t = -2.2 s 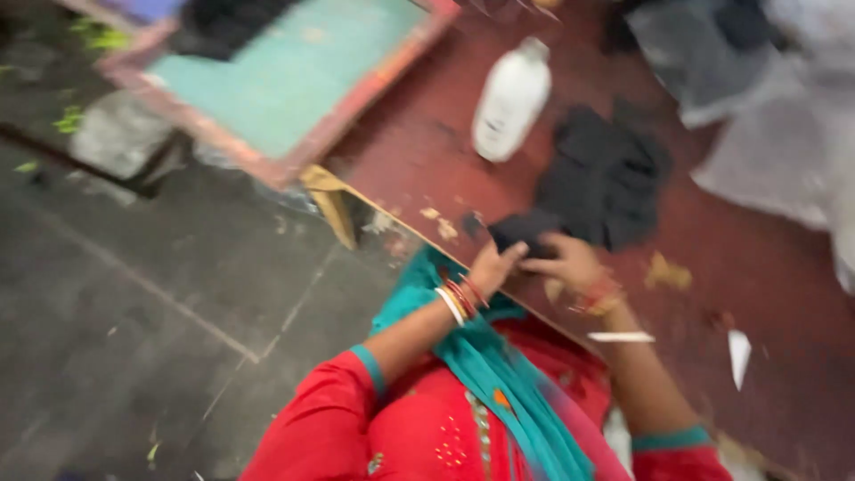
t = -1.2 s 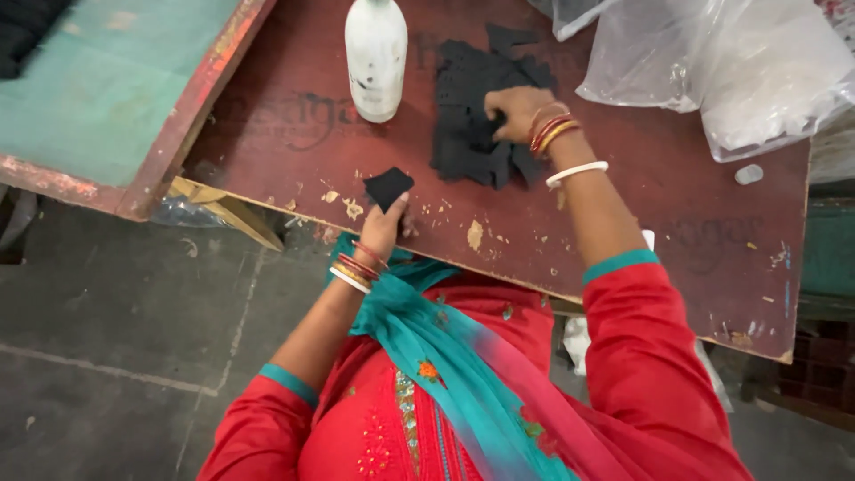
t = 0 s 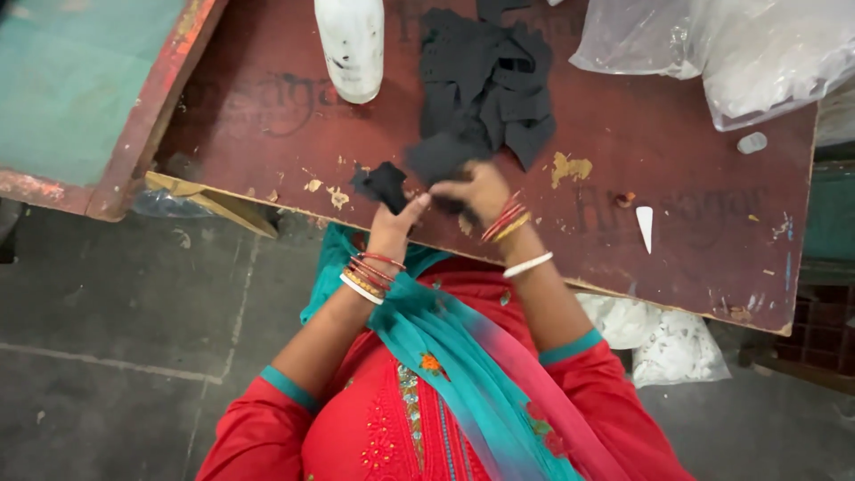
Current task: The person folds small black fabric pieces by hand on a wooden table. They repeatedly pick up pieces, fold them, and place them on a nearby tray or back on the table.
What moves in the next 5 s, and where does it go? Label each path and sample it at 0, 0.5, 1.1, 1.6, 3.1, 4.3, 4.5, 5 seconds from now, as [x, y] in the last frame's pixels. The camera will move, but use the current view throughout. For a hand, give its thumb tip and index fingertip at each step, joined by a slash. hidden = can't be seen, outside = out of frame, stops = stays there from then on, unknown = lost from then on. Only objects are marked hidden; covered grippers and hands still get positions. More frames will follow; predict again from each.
stack of black fabric pieces: [382, 186] [357, 181] [375, 178] [413, 176] [378, 176] [328, 172] [349, 169] [410, 172]
left hand: [418, 196]/[411, 196] [383, 187]/[382, 191] [404, 190]/[404, 184] [428, 191]/[419, 174] [406, 177]/[403, 182] [357, 182]/[358, 183] [377, 183]/[373, 180] [432, 212]/[417, 178]
right hand: [435, 193]/[444, 176] [452, 172]/[471, 146] [447, 208]/[439, 192] [436, 199]/[435, 195] [445, 136]/[447, 139] [478, 181]/[492, 164] [469, 188]/[488, 163] [433, 188]/[430, 175]

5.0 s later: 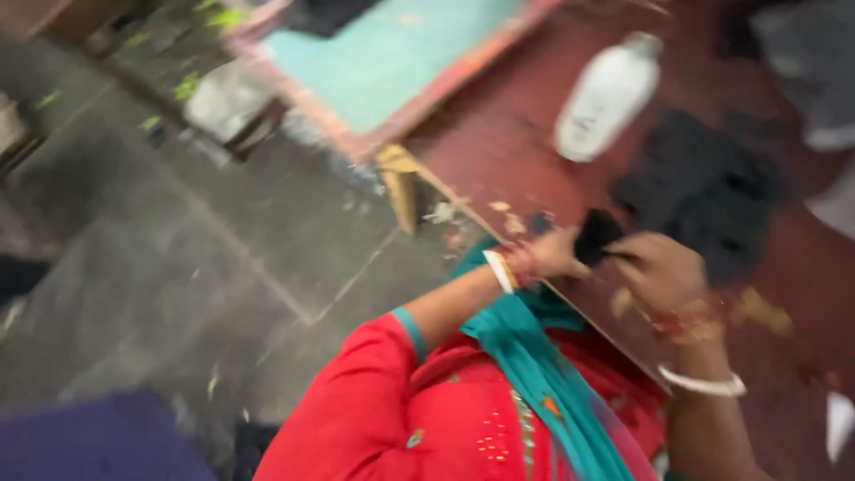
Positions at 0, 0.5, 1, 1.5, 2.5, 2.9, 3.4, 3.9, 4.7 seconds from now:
white plastic bottle: [607, 99] [607, 99] [607, 99] [607, 99] [567, 48] [524, 39] [531, 38] stops
brown tape roll: outside outside outside hidden hidden hidden outside [657, 11] [633, 45]
stack of black fabric pieces: [597, 237] [628, 259] [618, 253] [628, 252] [615, 259] [615, 262] [613, 280] [613, 284] [635, 168]
left hand: [595, 281]/[594, 244] [608, 297]/[625, 270] [614, 290]/[622, 216] [632, 287]/[634, 215] [583, 108]/[543, 52] [550, 81]/[505, 50] outside [655, 28]/[653, 22] [615, 82]/[608, 43]
right hand: [617, 261]/[619, 248] [608, 277]/[606, 249] [607, 273]/[624, 246] [598, 271]/[640, 234] [609, 283]/[630, 257] [609, 285]/[639, 256] [607, 298]/[635, 279] [606, 299]/[640, 283] [620, 198]/[662, 174]

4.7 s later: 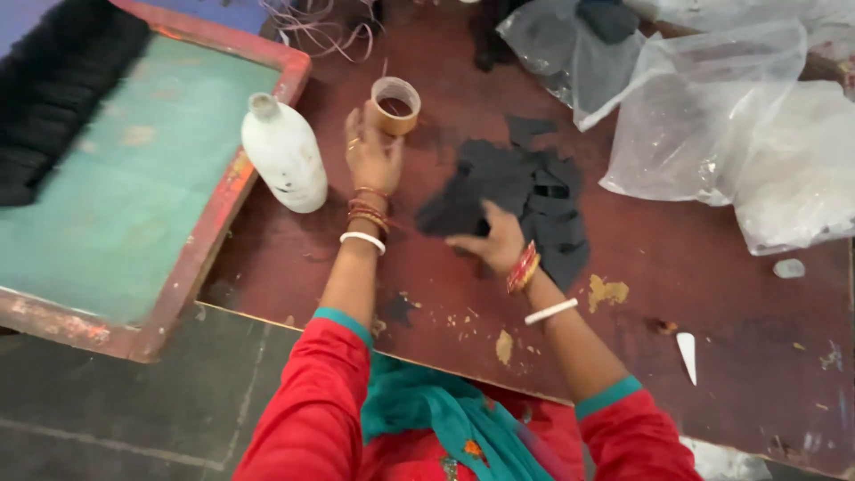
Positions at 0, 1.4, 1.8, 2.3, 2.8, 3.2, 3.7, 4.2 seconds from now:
stack of black fabric pieces: [452, 214] [410, 144] [411, 148] [407, 146] stops
left hand: [396, 138]/[371, 107] [374, 95]/[397, 89] [391, 123]/[404, 112] [369, 100]/[383, 94] [367, 99]/[369, 81] [492, 161]/[486, 130] [506, 232]/[478, 189] [491, 256]/[477, 218]
right hand: [452, 249]/[475, 211] [407, 168]/[426, 140] [413, 170]/[429, 137] [412, 172]/[422, 135] [439, 192]/[461, 149] [516, 265]/[521, 249] [485, 277]/[506, 241] [482, 276]/[524, 230]

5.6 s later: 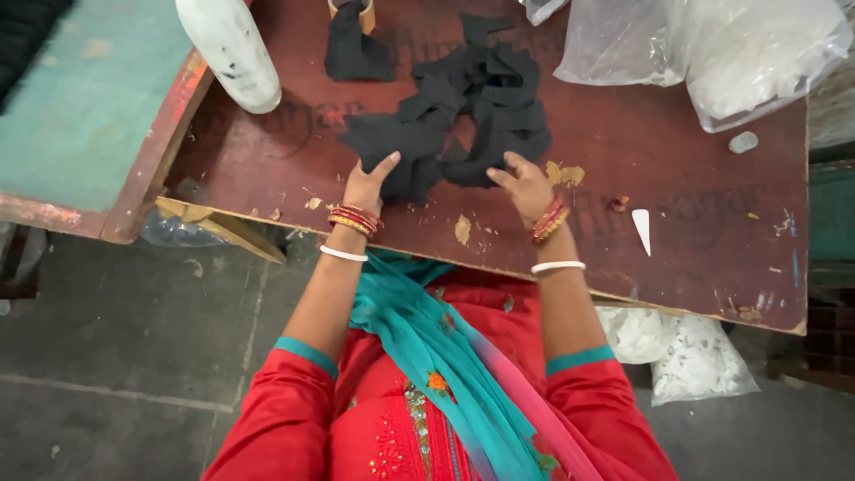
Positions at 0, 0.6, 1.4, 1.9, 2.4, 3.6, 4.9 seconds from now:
stack of black fabric pieces: [394, 150] [437, 196] [467, 177] [458, 186] [461, 189] [456, 182] [465, 176]
left hand: [392, 154]/[387, 143] [439, 191]/[434, 176] [449, 216]/[437, 169] [459, 212]/[440, 150] [477, 208]/[437, 134] [472, 202]/[447, 153] [475, 199]/[454, 157]
right hand: [491, 171]/[497, 157] [450, 184]/[434, 165] [467, 197]/[486, 160] [464, 215]/[464, 169] [458, 208]/[466, 151] [463, 158]/[459, 149] [558, 186]/[560, 177]

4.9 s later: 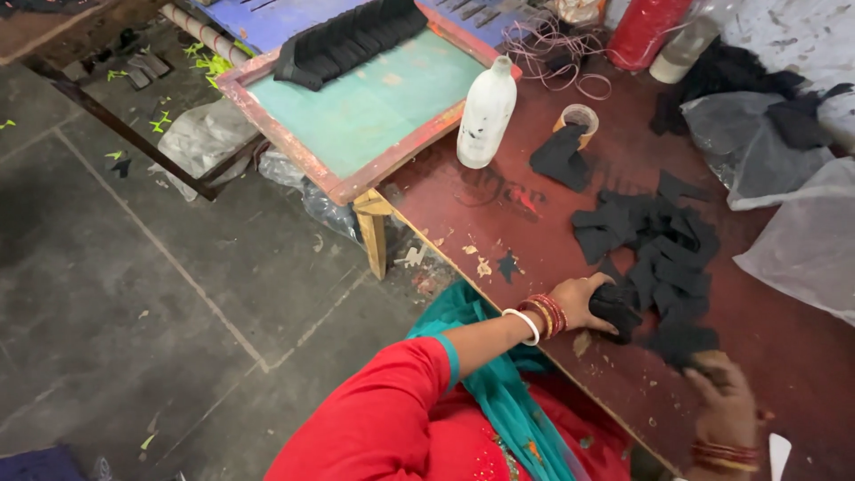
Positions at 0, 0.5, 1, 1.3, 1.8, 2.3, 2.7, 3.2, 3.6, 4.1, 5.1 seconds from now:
stack of black fabric pieces: [616, 306] [618, 306] [615, 304] [616, 305] [615, 320] [617, 318] [609, 307] [610, 307] [600, 321] [589, 314] [566, 162]
left hand: [615, 332]/[613, 284] [617, 332]/[612, 283] [618, 327]/[613, 279] [617, 309]/[616, 276] [597, 335]/[607, 292] [600, 335]/[610, 293] [600, 325]/[611, 285] [600, 331]/[616, 290] [590, 340]/[595, 277] [583, 333]/[589, 291] [547, 191]/[544, 150]
right hand: [702, 370]/[707, 362] [640, 380]/[641, 368] [627, 369]/[625, 358] [618, 344]/[621, 335] [709, 347]/[716, 344] [679, 362]/[692, 344] [603, 348]/[608, 338] [599, 331]/[618, 308] [584, 343]/[609, 303] [578, 337]/[603, 306] [553, 199]/[584, 165]

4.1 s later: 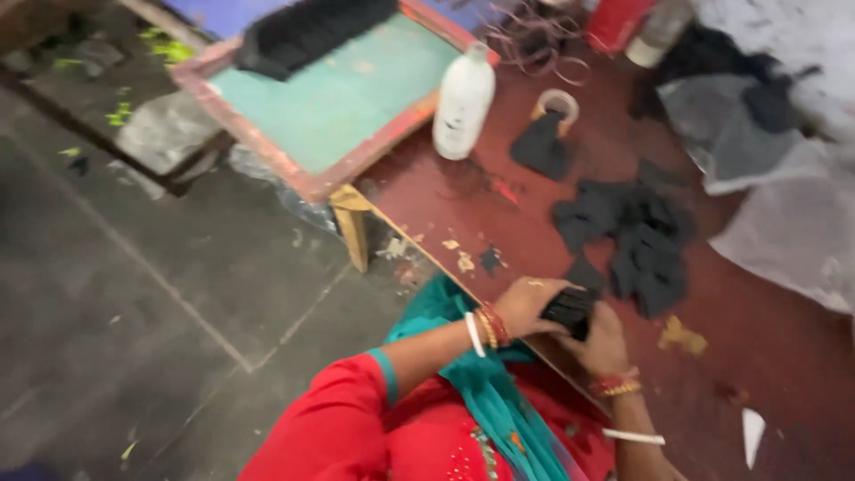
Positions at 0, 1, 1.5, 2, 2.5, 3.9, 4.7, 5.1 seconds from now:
stack of black fabric pieces: [570, 310] [544, 155] [547, 183] stops
small bunch of black fabric pieces: hidden hidden [570, 320] [570, 320] [563, 334] [480, 205] [509, 218] [507, 243]
left hand: [565, 329]/[571, 285] [526, 185]/[521, 142] [526, 230]/[526, 205] [568, 280]/[557, 255] [544, 265]/[541, 242] [492, 223]/[492, 220] [518, 236]/[520, 231] [515, 256]/[515, 237]
right hand: [561, 331]/[585, 299] [533, 193]/[562, 157] [585, 222]/[594, 206] [599, 261]/[601, 244] [580, 334]/[599, 327] [591, 282]/[598, 272] [554, 291]/[557, 277] [566, 268]/[581, 251]

